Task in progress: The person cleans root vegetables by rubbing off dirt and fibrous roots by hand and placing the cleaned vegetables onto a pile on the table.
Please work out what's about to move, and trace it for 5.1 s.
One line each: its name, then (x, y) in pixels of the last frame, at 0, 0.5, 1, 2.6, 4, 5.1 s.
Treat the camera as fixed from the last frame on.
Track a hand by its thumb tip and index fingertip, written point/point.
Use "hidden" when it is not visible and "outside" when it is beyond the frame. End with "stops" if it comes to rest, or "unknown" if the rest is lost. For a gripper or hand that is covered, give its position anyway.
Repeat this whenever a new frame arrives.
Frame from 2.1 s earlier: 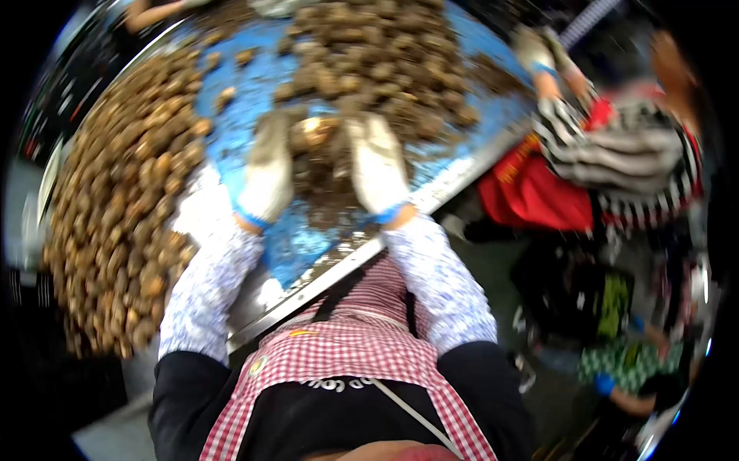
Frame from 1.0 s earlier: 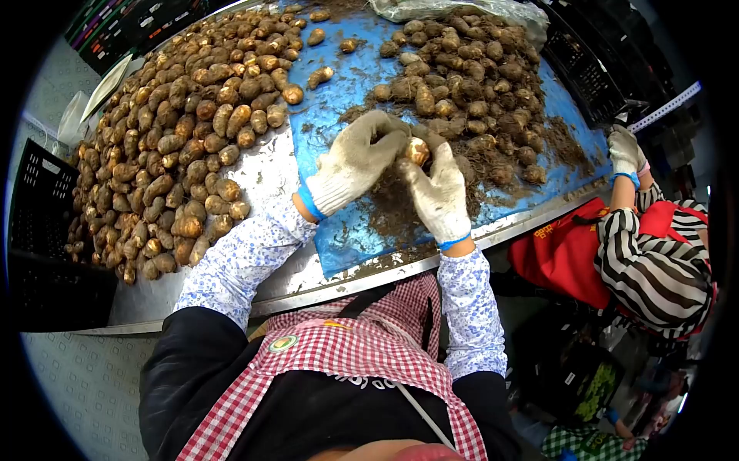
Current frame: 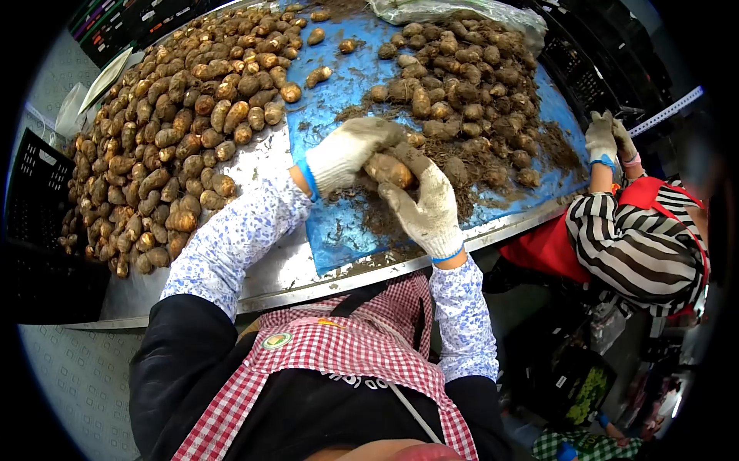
brown taro root with pale tip: (389, 171) (412, 152) (398, 158) hidden (449, 150) (390, 165)
left hand: (391, 128)/(398, 128) (395, 146)/(398, 143) (374, 156)/(382, 142) (409, 146)/(409, 126) (426, 140)/(425, 132) (385, 132)/(391, 126)
right hand: (392, 183)/(400, 147) (429, 171)/(416, 153) (423, 160)/(408, 151) (427, 149)/(437, 138) (442, 154)/(446, 135) (405, 190)/(426, 168)

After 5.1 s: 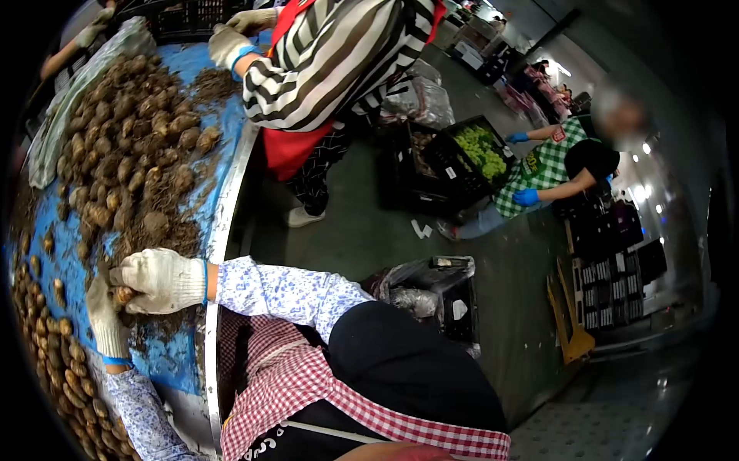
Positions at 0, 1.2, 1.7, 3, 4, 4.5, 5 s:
plump taro root with orange tip: hidden hidden hidden hidden (119, 233) (116, 266) (111, 275)
left hand: (102, 279)/(103, 264) (103, 300)/(100, 280) (93, 301)/(95, 281) (118, 322)/(105, 300) (66, 380)/(69, 369) (85, 276)/(86, 263) (124, 273)/(112, 256)
right hand: (135, 304)/(126, 274) (115, 277)/(119, 271) (116, 297)/(124, 281) (131, 296)/(117, 270) (126, 253)/(126, 243) (129, 271)/(110, 245) (120, 252)/(117, 267)

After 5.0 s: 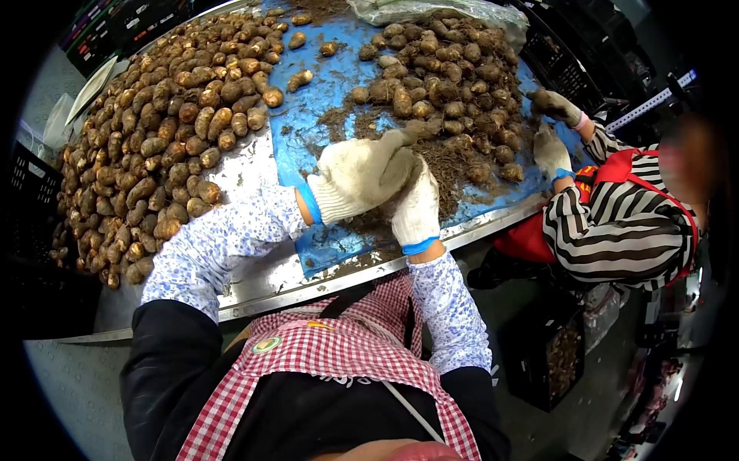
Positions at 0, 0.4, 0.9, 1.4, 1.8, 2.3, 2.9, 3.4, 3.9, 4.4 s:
plump taro root with orange tip: (396, 151) (384, 148) (371, 144) (358, 146) (380, 160) (376, 166) (380, 162) (373, 163) (375, 176) (374, 180)
left hand: (391, 158)/(394, 138) (385, 144)/(386, 144) (354, 124)/(383, 132) (339, 120)/(376, 137) (363, 142)/(373, 136) (367, 134)/(371, 133) (378, 158)/(387, 135) (360, 149)/(374, 141) (363, 146)/(368, 144) (369, 140)/(369, 143)
right hand: (418, 152)/(395, 151) (395, 145)/(397, 142) (401, 156)/(405, 144) (408, 155)/(403, 150) (382, 171)/(392, 138) (377, 183)/(389, 146) (403, 160)/(405, 146) (412, 151)/(416, 152) (374, 189)/(389, 159) (374, 190)/(391, 158)

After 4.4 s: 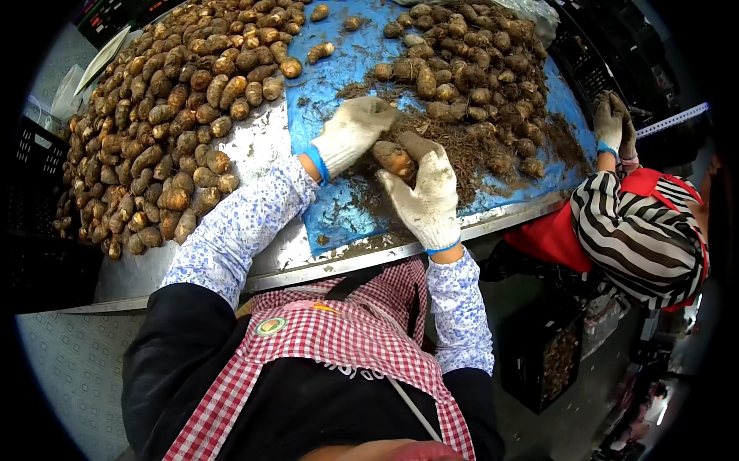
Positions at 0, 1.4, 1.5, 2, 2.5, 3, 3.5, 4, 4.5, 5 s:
plump taro root with orange tip: (394, 160) (374, 146) (383, 153) (397, 168) (406, 159) (406, 163) (402, 163) (405, 154) (440, 133) hidden
left hand: (391, 118)/(390, 121) (372, 122)/(378, 121) (374, 122)/(380, 126) (394, 148)/(393, 133) (391, 159)/(391, 132) (383, 159)/(388, 142) (382, 155)/(380, 148) (370, 139)/(365, 115) (330, 113)/(342, 117) (336, 136)/(347, 121)
right hand: (393, 170)/(414, 138) (419, 133)/(415, 125) (392, 155)/(398, 134) (387, 175)/(405, 145) (400, 171)/(417, 141) (394, 179)/(411, 144) (390, 181)/(406, 146) (410, 172)/(436, 123) (461, 140)/(458, 115) (382, 83)/(383, 76)

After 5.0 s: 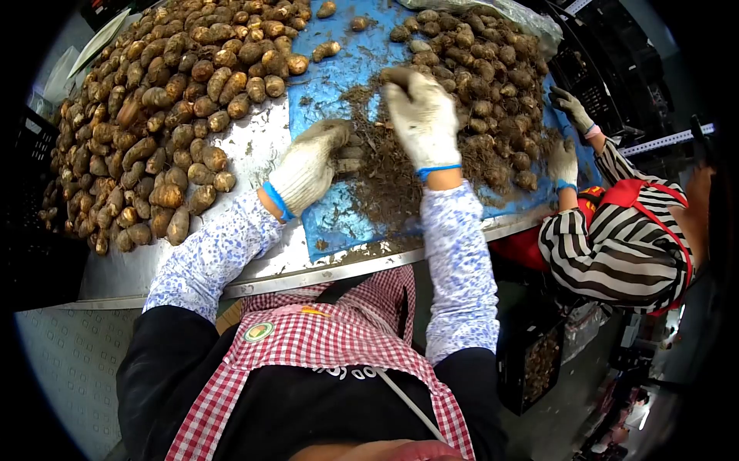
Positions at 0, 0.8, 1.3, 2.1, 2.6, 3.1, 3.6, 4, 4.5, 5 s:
elongated hairy taro root: (441, 128) (427, 138) (426, 140) (425, 143) (412, 155) (420, 159) (418, 165) (409, 155) (397, 152) (402, 155)
left hand: (342, 141)/(353, 126) (413, 129)/(406, 105) (395, 119)/(395, 133) (407, 128)/(416, 128) (403, 131)/(423, 152) (407, 143)/(407, 139) (404, 138)/(416, 152) (399, 146)/(405, 134) (369, 132)/(383, 123) (381, 147)/(389, 134)
right hand: (394, 92)/(396, 84) (425, 140)/(420, 141) (417, 138)/(422, 139) (429, 153)/(415, 156) (421, 173)/(428, 134) (414, 169)/(428, 150) (421, 181)/(441, 154) (421, 160)/(426, 148) (438, 141)/(437, 136) (409, 153)/(413, 145)

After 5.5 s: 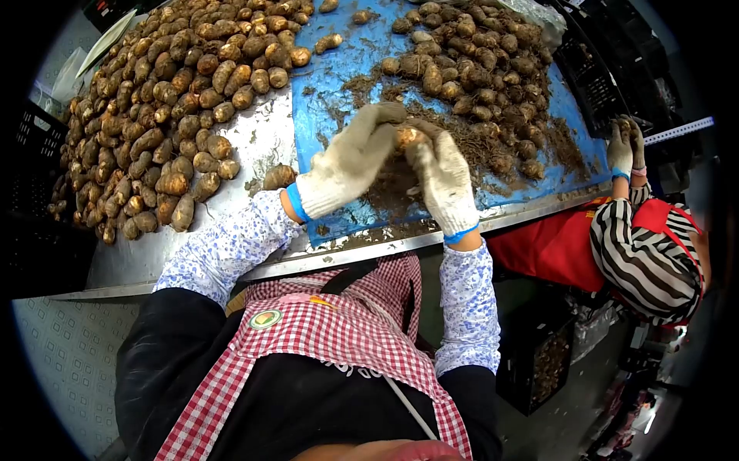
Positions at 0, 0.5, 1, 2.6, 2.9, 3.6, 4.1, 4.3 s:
elongated hairy taro root: (408, 138) (404, 153) (387, 158) (417, 156) (411, 149) hidden hidden hidden
oval hairy taro root: (432, 78) (432, 78) (432, 78) (432, 78) (432, 78) (422, 67) (443, 77) (441, 100)
left hand: (388, 130)/(396, 118) (382, 115)/(399, 126) (380, 114)/(385, 121) (399, 143)/(402, 132) (375, 97)/(376, 90) (198, 26)/(221, 15) (416, 75)/(422, 110) (430, 99)/(415, 110)
right hand: (441, 135)/(418, 117) (399, 169)/(423, 130) (375, 176)/(392, 139) (412, 159)/(421, 137) (422, 153)/(418, 135) (420, 82)/(436, 68) (436, 100)/(443, 69) (439, 110)/(443, 106)

